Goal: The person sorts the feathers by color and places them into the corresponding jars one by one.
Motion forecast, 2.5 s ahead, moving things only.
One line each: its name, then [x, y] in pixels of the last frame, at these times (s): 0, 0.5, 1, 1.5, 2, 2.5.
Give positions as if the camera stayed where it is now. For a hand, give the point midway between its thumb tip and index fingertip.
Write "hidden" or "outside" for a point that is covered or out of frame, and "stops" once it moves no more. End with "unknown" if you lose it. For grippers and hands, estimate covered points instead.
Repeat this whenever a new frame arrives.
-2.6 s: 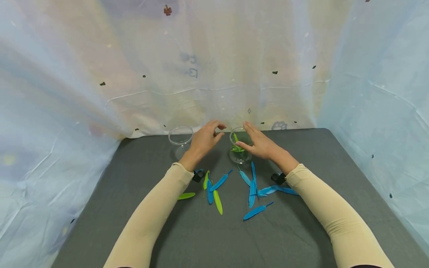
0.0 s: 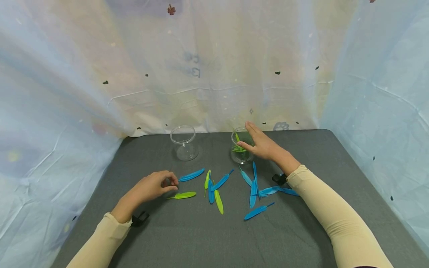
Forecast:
green feather: [184, 195] [184, 195] [185, 195] [184, 198] [185, 189] [195, 168]

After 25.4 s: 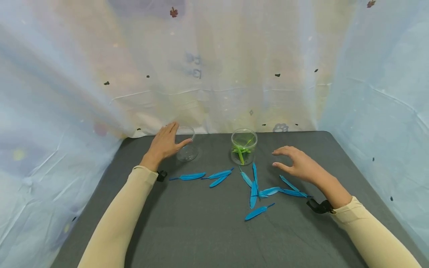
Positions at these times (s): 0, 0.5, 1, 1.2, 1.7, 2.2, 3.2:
blue feather: [293, 193] [293, 193] [293, 193] [293, 193] [292, 193] [292, 191] [285, 178]
light blue feather: [289, 183] [289, 183] [289, 183] [289, 183] [289, 183] [288, 186] [278, 163]

